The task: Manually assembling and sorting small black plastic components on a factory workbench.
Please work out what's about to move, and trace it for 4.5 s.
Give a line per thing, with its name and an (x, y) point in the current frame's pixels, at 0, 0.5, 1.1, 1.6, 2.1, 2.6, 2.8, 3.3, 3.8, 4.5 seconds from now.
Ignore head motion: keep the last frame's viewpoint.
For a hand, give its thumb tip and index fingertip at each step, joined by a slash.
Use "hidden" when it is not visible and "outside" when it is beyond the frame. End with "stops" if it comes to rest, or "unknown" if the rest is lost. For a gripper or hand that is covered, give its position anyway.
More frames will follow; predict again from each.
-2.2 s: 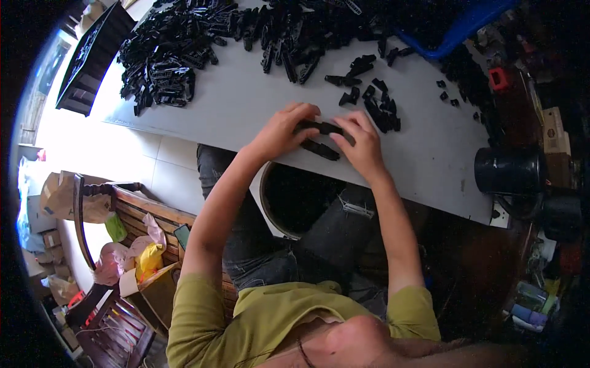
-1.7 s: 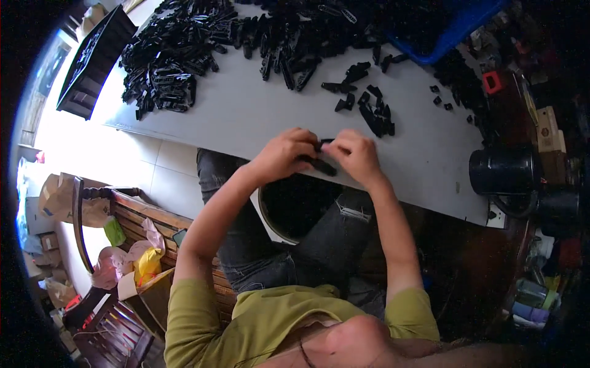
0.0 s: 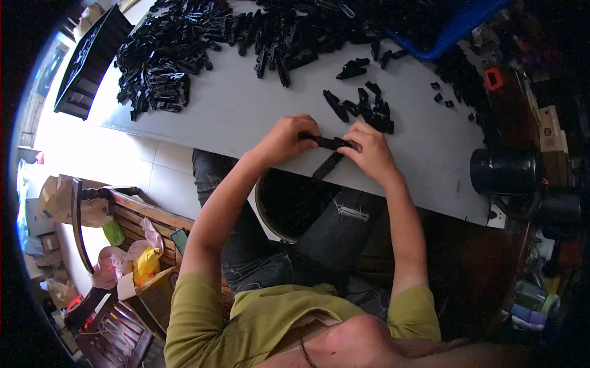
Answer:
black plastic housing: (324, 142) (325, 153) (325, 153) (325, 153) (325, 153) (331, 177) hidden hidden hidden hidden
black plastic housing: (336, 105) (339, 108) (323, 134) (327, 140) (322, 133) hidden hidden hidden hidden hidden
black plastic housing: (369, 116) (369, 116) (369, 116) (369, 116) (369, 116) (369, 116) (371, 122) (351, 144) (347, 148) (335, 179)
left hand: (314, 147)/(317, 135) (327, 117)/(335, 101) (316, 138)/(317, 127) (316, 141)/(319, 132) (314, 139)/(315, 129) (333, 166)/(334, 153) (352, 124)/(361, 110) (342, 147)/(351, 132) (335, 154)/(342, 142) (298, 69)/(293, 44)
right hand: (341, 149)/(346, 138) (353, 111)/(357, 99) (344, 142)/(347, 130) (345, 150)/(350, 139) (338, 142)/(341, 129) (390, 133)/(394, 118) (385, 129)/(388, 116) (381, 137)/(379, 123) (362, 156)/(365, 141) (362, 132)/(365, 122)

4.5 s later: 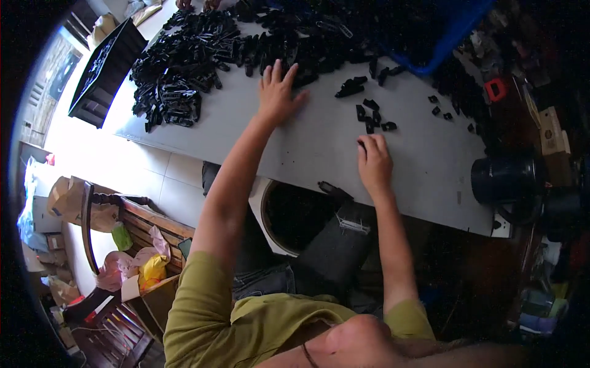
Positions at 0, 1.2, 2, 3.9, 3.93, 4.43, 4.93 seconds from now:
black plastic housing: hidden (329, 157) (324, 177) stops
black plastic housing: hidden (292, 117) (293, 117) (324, 165) stops
black plastic housing: hidden (292, 100) (292, 100) (327, 142) (326, 142) (329, 146) (328, 150)
left hand: (301, 89)/(295, 64) (323, 167)/(322, 157) (299, 136)/(299, 122) (316, 144)/(325, 131) (316, 146)/(325, 133) (317, 149)/(322, 140) (313, 150)/(319, 140)
right hand: (361, 146)/(364, 137) (351, 168)/(348, 154) (389, 133)/(389, 120) (340, 138)/(344, 125) (337, 142)/(340, 128) (351, 157)/(355, 146) (337, 163)/(347, 153)

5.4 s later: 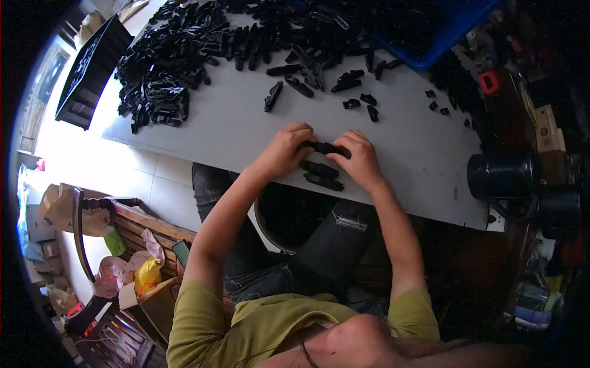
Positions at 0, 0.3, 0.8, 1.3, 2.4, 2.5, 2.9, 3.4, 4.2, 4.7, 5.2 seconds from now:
black plastic housing: (273, 97) (276, 93) (301, 124) (312, 130) (315, 154) stops
black plastic housing: (299, 86) (299, 86) (299, 86) (299, 86) (321, 119) (321, 120) (335, 161) stops
black plastic housing: (347, 86) (347, 86) (347, 86) (347, 86) (347, 86) (347, 86) (348, 85) (335, 116) (337, 144) stops
black plastic housing: (283, 70) (283, 70) (283, 70) (283, 70) (283, 70) (283, 70) (283, 70) (283, 70) (283, 70) (306, 96) (325, 103)
small black plastic clip: (351, 104) (349, 107) (331, 118) hidden hidden hidden hidden hidden hidden hidden hidden
small black plastic clip: (373, 113) (373, 113) (373, 113) (373, 113) (343, 120) (340, 122) hidden hidden hidden hidden hidden
small black plastic clip: (369, 99) (369, 99) (369, 99) (369, 99) (369, 99) (369, 99) (367, 100) (356, 110) hidden hidden hidden
small black plastic clip: hidden hidden (433, 94) (433, 94) (433, 94) (433, 94) (433, 94) (433, 94) (433, 97) (372, 93) (356, 100)
left hand: (309, 153)/(315, 143) (284, 120)/(282, 110) (292, 125)/(301, 116) (303, 137)/(304, 125) (314, 124)/(315, 115) (315, 125)/(316, 116) (342, 98)/(344, 83) (331, 123)/(333, 111) (301, 105)/(305, 96) (294, 95)/(298, 88) (317, 110)/(321, 95)
right hand: (334, 153)/(339, 143) (347, 108)/(346, 99) (329, 123)/(328, 111) (317, 140)/(318, 127) (341, 128)/(342, 115) (334, 130)/(336, 117) (367, 102)/(372, 88) (350, 117)/(352, 105) (429, 103)/(434, 98) (368, 95)/(364, 88) (347, 102)/(347, 102)

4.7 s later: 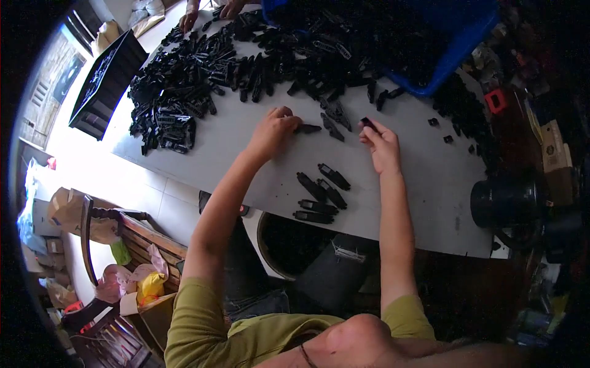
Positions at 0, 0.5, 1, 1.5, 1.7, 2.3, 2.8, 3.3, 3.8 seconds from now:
black plastic housing: (305, 129) (323, 136) (325, 138) (319, 145) (319, 149) hidden hidden hidden hidden
small black plastic clip: (369, 125) (352, 134) (344, 146) (338, 149) (339, 150) hidden hidden hidden hidden
left hand: (294, 127)/(298, 119) (316, 142)/(320, 127) (317, 143)/(316, 135) (319, 151)/(318, 140) (310, 156)/(311, 145) (314, 194)/(317, 178) (300, 221)/(304, 214) (345, 129)/(345, 110) (354, 138)/(355, 118)
right hand: (367, 126)/(363, 118) (345, 134)/(346, 134) (331, 150)/(336, 138) (335, 154)/(336, 141) (336, 157)/(335, 144) (314, 193)/(320, 169) (379, 181)/(375, 170) (396, 55)/(404, 50) (354, 61)/(361, 51)

